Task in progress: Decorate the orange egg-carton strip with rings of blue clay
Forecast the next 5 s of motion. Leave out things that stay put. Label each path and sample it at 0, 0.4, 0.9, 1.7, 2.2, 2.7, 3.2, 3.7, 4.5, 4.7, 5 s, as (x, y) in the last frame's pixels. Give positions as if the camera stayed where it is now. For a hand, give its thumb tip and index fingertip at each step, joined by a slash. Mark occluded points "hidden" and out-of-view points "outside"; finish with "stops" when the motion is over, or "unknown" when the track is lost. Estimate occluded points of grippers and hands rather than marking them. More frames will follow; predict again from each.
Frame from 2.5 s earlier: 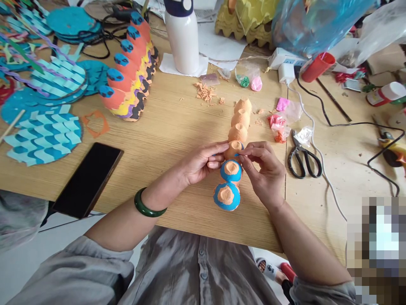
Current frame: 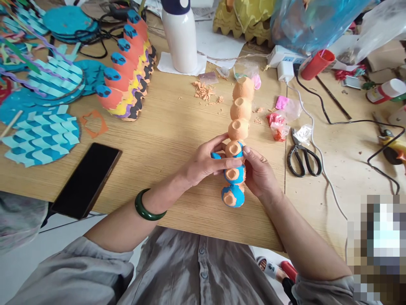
lump of blue clay: (216, 156) (215, 156) (209, 150) (209, 149) (209, 148) (210, 149) (210, 149) (209, 149) (213, 148) (220, 158) (234, 152)
left hand: (245, 161)/(240, 137) (245, 159)/(239, 145) (242, 160)/(234, 135) (241, 155)/(236, 137) (236, 151)/(236, 136) (236, 153)/(234, 138) (240, 157)/(235, 135) (234, 152)/(233, 138) (207, 111)/(233, 124) (216, 120)/(249, 134) (241, 153)/(244, 143)
right hand: (243, 145)/(234, 154) (243, 145)/(232, 156) (252, 137)/(234, 156) (243, 150)/(241, 157) (242, 150)/(237, 151) (237, 153)/(232, 153) (243, 144)/(233, 154) (248, 138)/(239, 156) (236, 157)/(234, 149) (224, 165)/(224, 154) (235, 159)/(235, 156)

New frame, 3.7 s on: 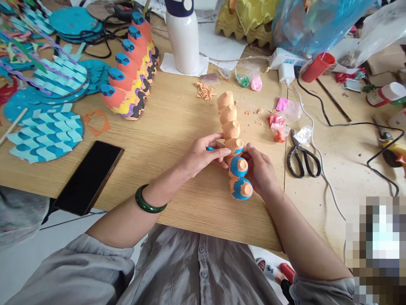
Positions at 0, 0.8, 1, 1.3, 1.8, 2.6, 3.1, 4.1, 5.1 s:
orange egg-carton strip: (233, 143) (233, 147) (233, 147) (233, 147) (233, 147) (233, 147) (233, 147) (233, 147) (229, 130)
lump of blue clay: (210, 149) (214, 148) (221, 158) (235, 152) (234, 154) (233, 156) (234, 155) hidden (214, 152)
left hand: (235, 152)/(234, 139) (209, 112)/(235, 124) (218, 120)/(250, 135) (242, 153)/(244, 143) (241, 150)/(241, 149) (241, 148)/(233, 161) (241, 146)/(236, 155) (220, 145)/(224, 141) (241, 150)/(241, 153)
right hand: (248, 138)/(239, 157) (237, 157)/(234, 149) (225, 165)/(225, 154) (236, 159)/(235, 156) (238, 157)/(238, 157) (237, 158)/(239, 157) (235, 158)/(235, 154) (250, 145)/(249, 140) (245, 165)/(246, 143)

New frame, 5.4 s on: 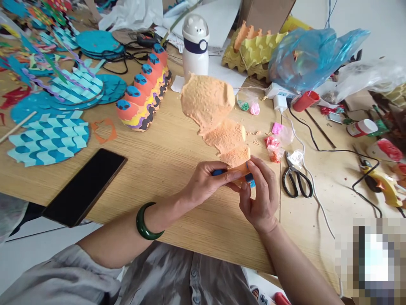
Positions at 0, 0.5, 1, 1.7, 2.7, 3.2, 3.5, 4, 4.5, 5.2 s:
orange egg-carton strip: (231, 148) (223, 151) (219, 152) (218, 154) (222, 153) (230, 147) (232, 144) (244, 141) (240, 142) (240, 142)
lump of blue clay: (218, 172) (216, 169) (215, 170) (215, 172) (217, 170) hidden hidden hidden (216, 163) (216, 163)
left hand: (245, 175)/(239, 179) (240, 165)/(230, 175) (240, 167)/(233, 173) (237, 171)/(233, 174) (242, 173)/(234, 178) (235, 167)/(237, 170) (233, 163)/(232, 171) (235, 161)/(238, 167) stops
right hand: (243, 182)/(249, 161) (249, 181)/(244, 163) (237, 176)/(240, 161) (235, 179)/(241, 165) (237, 176)/(240, 165) (240, 177)/(259, 156) (241, 173)/(248, 158) (247, 170)/(254, 156) stops

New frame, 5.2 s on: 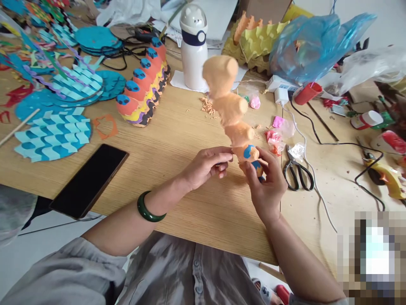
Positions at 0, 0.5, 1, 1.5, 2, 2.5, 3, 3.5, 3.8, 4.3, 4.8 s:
orange egg-carton strip: (239, 134) (222, 144) (222, 144) (232, 144) (229, 153) (229, 155) (229, 155) (229, 155) (229, 155) (231, 155) (230, 149)
lump of blue clay: (215, 155) (215, 155) (213, 155) (214, 156) (211, 155) (213, 153) (228, 164) (224, 150) (220, 156) (215, 166) hidden
left hand: (235, 155)/(236, 157) (237, 153)/(231, 157) (235, 154)/(227, 158) (238, 155)/(234, 158) (234, 157)/(227, 160) (220, 138)/(229, 132) (227, 144)/(242, 141) (226, 145)/(228, 145) (214, 148)/(218, 150) (233, 157)/(223, 165) (236, 155)/(229, 166)
right hand: (245, 162)/(253, 149) (237, 166)/(240, 155) (234, 168)/(238, 155) (236, 165)/(240, 153) (232, 162)/(233, 156) (242, 164)/(240, 156) (233, 169)/(233, 168) (248, 160)/(244, 161) (246, 155)/(241, 155) (245, 158)/(248, 148) (242, 167)/(235, 152)

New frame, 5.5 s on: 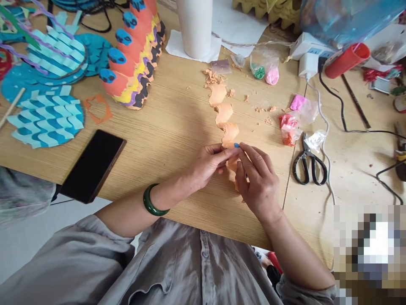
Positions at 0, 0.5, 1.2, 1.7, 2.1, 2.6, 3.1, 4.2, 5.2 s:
orange egg-carton strip: (231, 142) (235, 143) (237, 143) (239, 145) (240, 143) (243, 147) (237, 143) (234, 145) (234, 145)
lump of blue clay: hidden hidden (219, 153) (219, 154) (221, 154) (221, 154) (216, 150) (224, 161) (238, 152)
left hand: (242, 147)/(230, 159) (243, 150)/(233, 158) (244, 153)/(237, 160) (248, 159)/(232, 161) (247, 161)/(237, 158) (246, 161)/(236, 162) (241, 156)/(231, 161) (231, 147)/(245, 129) (248, 155)/(244, 149)
right hand: (239, 165)/(230, 148) (246, 154)/(236, 148) (243, 158)/(239, 148) (245, 155)/(242, 151) (253, 150)/(247, 149) (254, 149)/(250, 146) (247, 152)/(244, 144) (221, 172)/(229, 166) (245, 159)/(243, 159)

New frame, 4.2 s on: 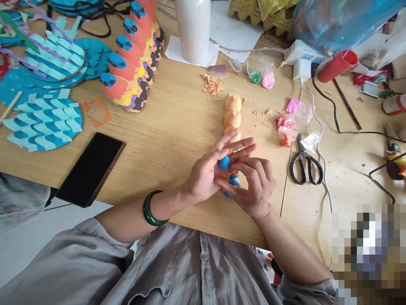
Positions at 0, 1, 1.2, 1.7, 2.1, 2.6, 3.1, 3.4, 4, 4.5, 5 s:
orange egg-carton strip: (232, 142) (232, 142) (232, 142) (232, 142) (232, 142) (232, 147) (234, 150) (233, 140) (231, 138) (226, 141) (236, 149)
lump of blue clay: (224, 162) (237, 153) (236, 155) (233, 154) (221, 141) (209, 149) (212, 151) (214, 152) (213, 153) (212, 153) (215, 155)
left hand: (231, 148)/(244, 131) (247, 156)/(243, 151) (248, 159)/(246, 154) (246, 156)/(245, 155) (231, 142)/(233, 143) (226, 149)/(227, 148) (234, 149)/(235, 148) (241, 150)/(229, 138) (238, 148)/(228, 138) (239, 147)/(229, 141) (242, 151)/(235, 148)
right hand: (221, 173)/(229, 167) (244, 160)/(242, 160) (243, 161)/(243, 162) (239, 163)/(239, 164) (250, 161)/(250, 160) (250, 152)/(250, 145) (253, 157)/(250, 145) (248, 166)/(240, 147) (240, 169)/(241, 145) (239, 169)/(234, 146) (248, 152)/(238, 145)

